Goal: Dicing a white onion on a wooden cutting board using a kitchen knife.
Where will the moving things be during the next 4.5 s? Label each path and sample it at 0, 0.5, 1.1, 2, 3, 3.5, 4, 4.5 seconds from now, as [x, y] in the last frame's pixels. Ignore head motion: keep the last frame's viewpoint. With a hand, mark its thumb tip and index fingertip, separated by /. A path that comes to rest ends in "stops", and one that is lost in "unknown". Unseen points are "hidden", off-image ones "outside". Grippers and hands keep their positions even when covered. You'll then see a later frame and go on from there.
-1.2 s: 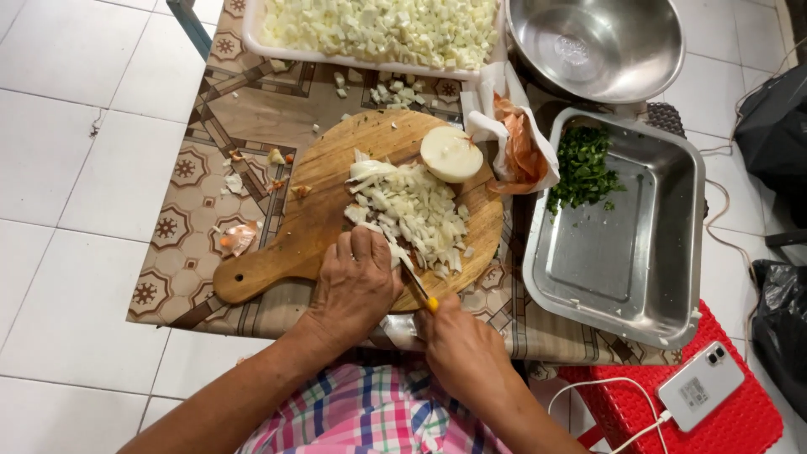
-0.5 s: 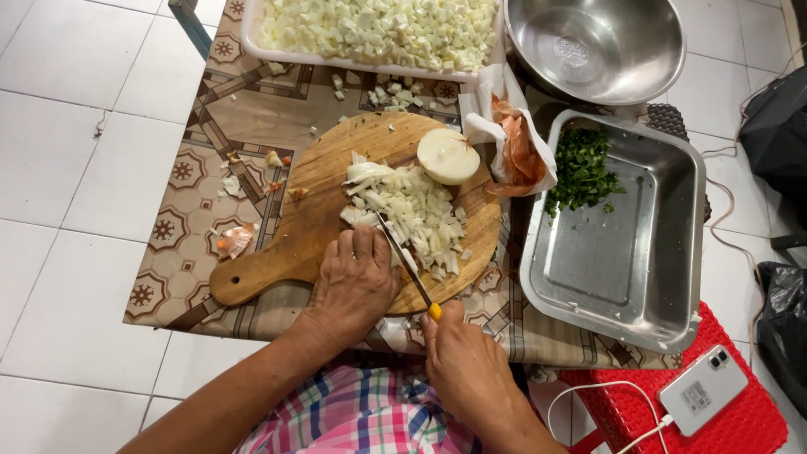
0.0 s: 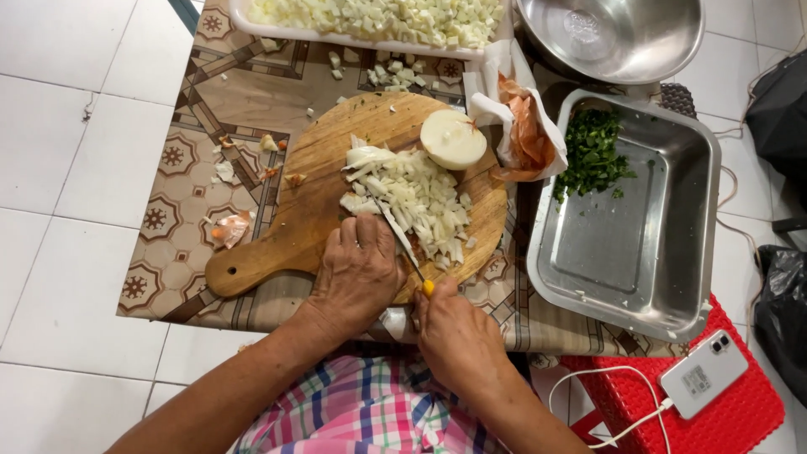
yellow-handled kitchen knife: [412, 262] [409, 259] [420, 264] [399, 261] [421, 269] [403, 270] [414, 280] [405, 278]
left hand: [384, 254]/[376, 220] [387, 251]/[378, 219] [381, 258]/[362, 206] [380, 250]/[382, 240] [388, 251]/[387, 236] [391, 246]/[391, 237] [385, 251]/[385, 243] [381, 249]/[387, 242]
right hand: [418, 296]/[440, 284] [416, 289]/[426, 306] [423, 304]/[437, 313] [406, 295]/[417, 316] [429, 306]/[445, 320] [407, 299]/[424, 308] [421, 318]/[444, 330] [415, 311]/[434, 321]

